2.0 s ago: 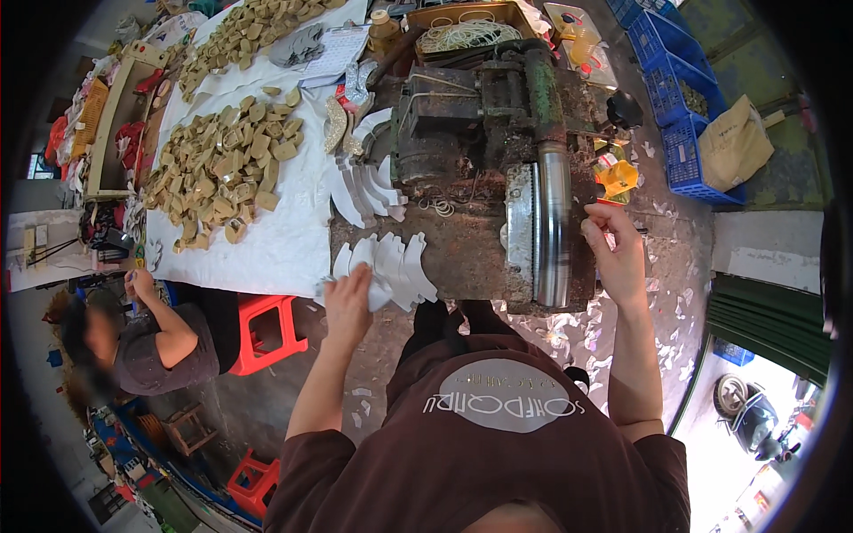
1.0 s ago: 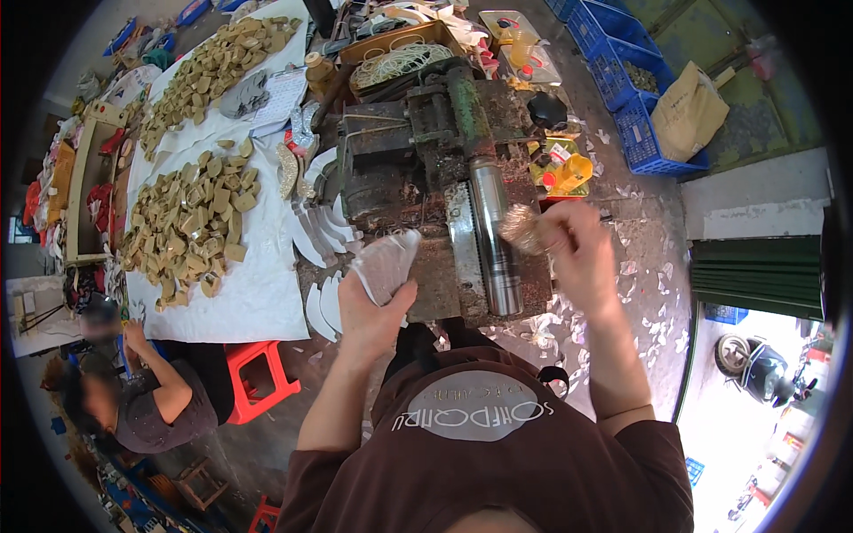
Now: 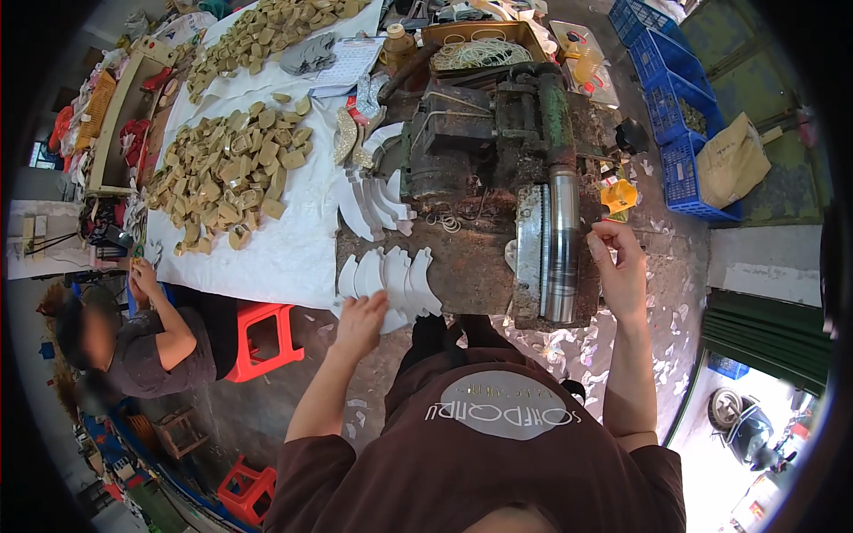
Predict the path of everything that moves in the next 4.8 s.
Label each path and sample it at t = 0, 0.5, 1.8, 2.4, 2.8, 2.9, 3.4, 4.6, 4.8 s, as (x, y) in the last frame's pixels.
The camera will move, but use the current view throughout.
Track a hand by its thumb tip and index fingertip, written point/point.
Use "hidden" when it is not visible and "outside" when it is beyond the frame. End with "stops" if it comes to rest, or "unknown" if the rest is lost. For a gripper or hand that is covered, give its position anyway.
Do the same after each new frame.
stack of curved glitter pieces with white backs: (382, 317) (460, 284) (443, 243) (454, 274) (358, 312) (365, 318) (455, 286) (341, 292) (365, 316)
curved glitter piece with white back: hidden hidden (598, 229) (506, 266) (364, 274) (364, 274) hidden hidden hidden
curved glitter piece with white back: hidden hidden hidden hidden hidden hidden (503, 278) (349, 272) (351, 284)
left hand: (371, 328)/(382, 302) (496, 310)/(492, 246) (469, 272)/(466, 238) (447, 294)/(451, 255) (352, 323)/(362, 298) (357, 330)/(367, 306) (499, 313)/(492, 246) (343, 303)/(344, 272) (354, 330)/(366, 303)
right hand: (591, 239)/(594, 226) (502, 289)/(510, 272) (629, 245)/(626, 239) (598, 244)/(602, 234) (603, 240)/(606, 230) (605, 241)/(608, 230) (493, 294)/(508, 277) (599, 246)/(603, 231) (599, 246)/(601, 231)

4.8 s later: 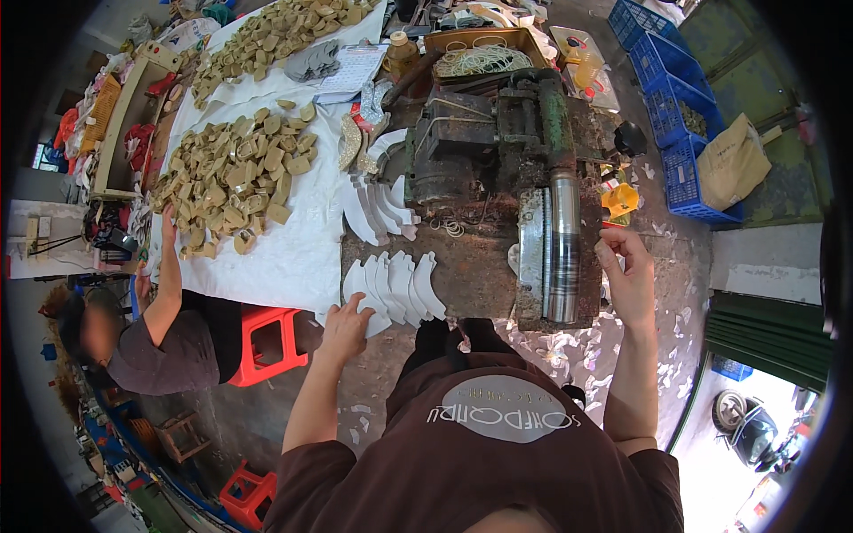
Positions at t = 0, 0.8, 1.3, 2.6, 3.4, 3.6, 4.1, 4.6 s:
stack of curved glitter pieces with white backs: (369, 321) (479, 254) (522, 282) (484, 285) (518, 297) (522, 288) (414, 305) (469, 289)
curved glitter piece with white back: hidden (591, 242) (579, 268) hidden hidden hidden hidden hidden
curved glitter piece with white back: hidden hidden hidden (522, 276) (587, 271) (577, 270) (421, 274) hidden
left hand: (358, 335)/(370, 308) (495, 279)/(489, 246) (509, 303)/(521, 259) (522, 315)/(517, 253) (505, 311)/(523, 264) (512, 309)/(525, 259) (404, 318)/(415, 289) (501, 317)/(505, 259)
right hand: (599, 248)/(601, 233) (597, 265)/(605, 254) (588, 251)/(590, 244) (515, 291)/(527, 279) (595, 257)/(593, 254) (588, 251)/(587, 246) (599, 250)/(603, 237) (514, 300)/(521, 280)

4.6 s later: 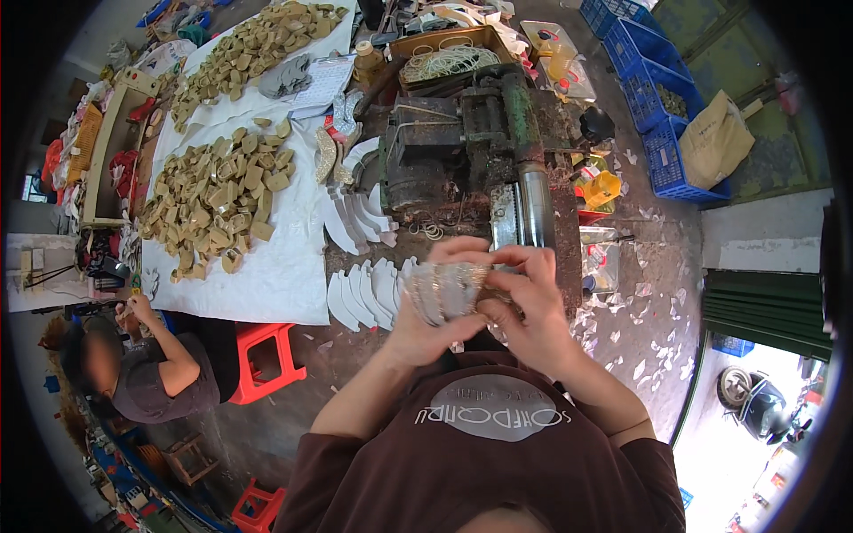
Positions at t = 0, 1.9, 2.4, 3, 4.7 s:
stack of curved glitter pieces with white backs: (444, 290) (437, 285) (475, 279) (427, 253) (404, 305)
curved glitter piece with white back: hidden (491, 287) (507, 264) (477, 259) hidden
left hand: (479, 316)/(478, 258) (471, 313)/(470, 257) (521, 302)/(510, 254) (476, 275)/(462, 242) (400, 320)/(405, 292)
right hand: (491, 298)/(495, 278) (509, 284)/(515, 269) (505, 279)/(515, 268) (562, 256)/(574, 250) (564, 250)/(567, 237)

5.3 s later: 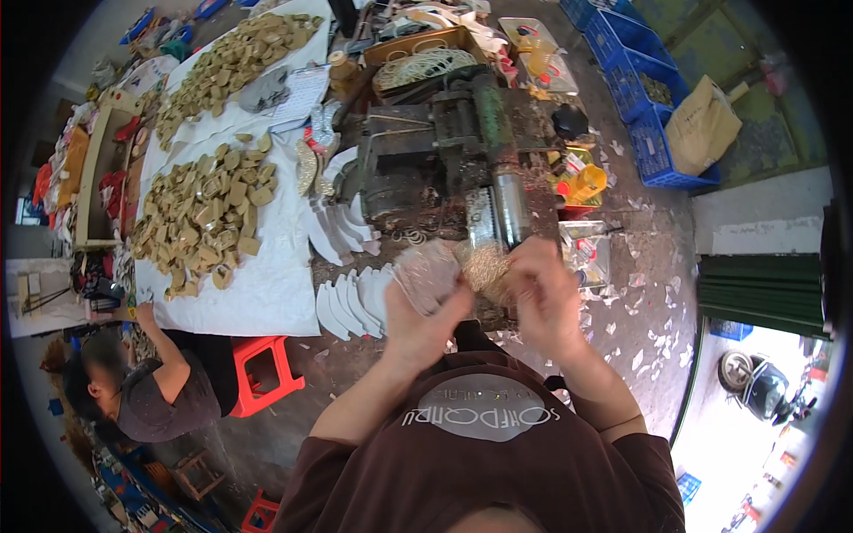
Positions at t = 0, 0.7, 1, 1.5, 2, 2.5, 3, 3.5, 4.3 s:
stack of curved glitter pieces with white backs: (426, 274) (428, 281) (367, 306) (363, 323) (366, 309) (392, 267) (482, 285) (381, 333) (434, 271)
curved glitter piece with white back: (485, 269) (472, 271) (359, 268) hidden hidden hidden hidden hidden hidden
curved glitter piece with white back: hidden hidden hidden hidden (433, 311) (536, 237) (544, 254) (382, 292) hidden
left hand: (463, 292)/(447, 253) (430, 298)/(429, 257) (364, 319)/(371, 291) (361, 342)/(364, 313) (407, 333)/(404, 286) (431, 289)/(417, 246) (474, 307)/(472, 262) (370, 345)/(377, 321) (471, 290)/(453, 245)
right hand: (509, 273)/(517, 267) (553, 238)/(556, 228) (549, 239)/(552, 227) (550, 243)/(552, 232) (447, 314)/(444, 297) (550, 246)/(552, 240) (547, 241)/(548, 231) (551, 234)/(553, 220) (511, 270)/(518, 262)

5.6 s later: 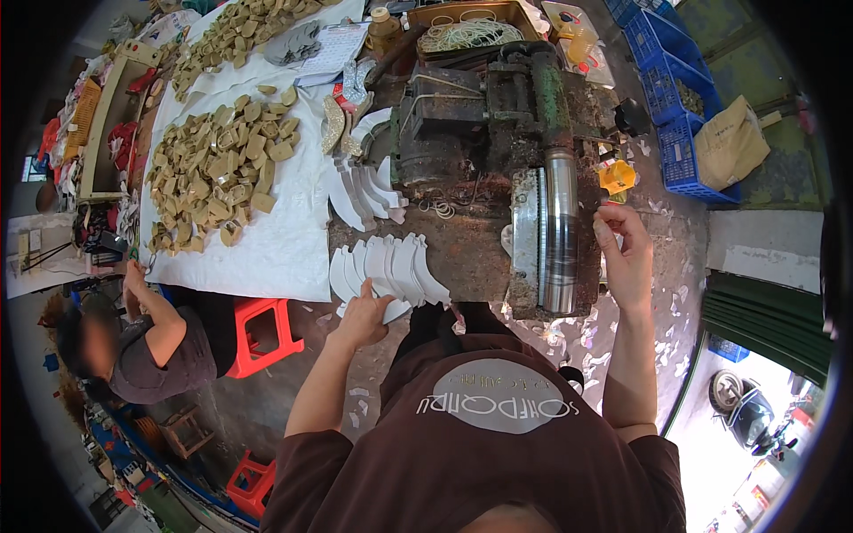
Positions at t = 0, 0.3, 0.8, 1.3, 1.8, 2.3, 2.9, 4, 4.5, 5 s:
stack of curved glitter pieces with white backs: (388, 309) (385, 263) (487, 275) (432, 228) (515, 287) (368, 279) (439, 278) (470, 267) (446, 243) (480, 269)
curved glitter piece with white back: hidden hidden hidden (600, 222) (577, 259) hidden hidden hidden hidden hidden
curved glitter piece with white back: hidden hidden hidden hidden hidden hidden (486, 280) (499, 256) (600, 227) (521, 258)
left hand: (378, 327)/(388, 302) (411, 295)/(410, 251) (537, 304)/(535, 234) (463, 253)/(450, 215) (507, 299)/(525, 250) (364, 290)/(369, 257) (472, 308)/(477, 251) (520, 294)/(504, 229) (476, 268)/(469, 217) (476, 286)/(479, 244)
right hand: (597, 223)/(599, 210) (558, 262)/(560, 243) (512, 279)/(522, 261) (601, 248)/(616, 228) (587, 252)/(587, 234) (597, 239)/(603, 217) (505, 287)/(508, 263) (508, 269)/(519, 257) (614, 234)/(619, 225) (595, 236)/(597, 221)

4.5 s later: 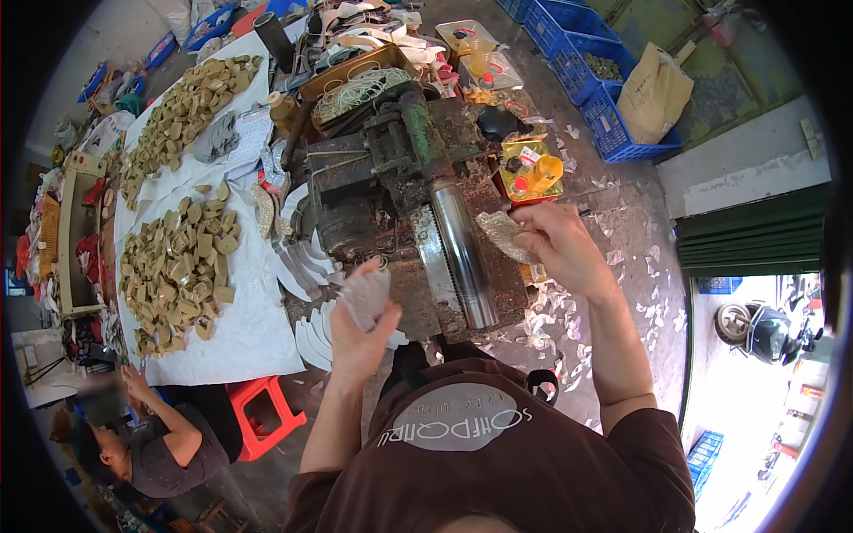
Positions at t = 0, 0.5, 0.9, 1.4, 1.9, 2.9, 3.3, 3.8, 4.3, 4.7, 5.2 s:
stack of curved glitter pieces with white backs: (367, 296) (408, 308) (331, 362) (340, 327) (381, 295) (311, 364) (318, 336) (368, 310) (448, 303) (299, 347) (314, 328)
curved glitter piece with white back: (505, 235) (442, 288) hidden hidden hidden hidden hidden hidden hidden hidden hidden
curved glitter piece with white back: hidden hidden hidden hidden hidden hidden hidden (402, 288) (497, 271) (301, 325) hidden
left hand: (400, 310)/(381, 267) (410, 324)/(400, 287) (329, 374)/(328, 349) (365, 344)/(354, 304) (413, 305)/(390, 271) (317, 374)/(311, 349) (346, 356)/(334, 322) (404, 311)/(387, 277) (449, 319)/(445, 275) (311, 356)/(300, 330) (344, 344)/(333, 310)
right hand: (521, 236)/(523, 226) (509, 244)/(507, 229) (510, 241)/(511, 226) (437, 301)/(433, 283) (473, 277)/(478, 269) (508, 243)/(509, 229) (468, 279)/(468, 266) (439, 297)/(436, 289) (501, 249)/(503, 243) (511, 237)/(511, 222) (451, 287)/(450, 277)

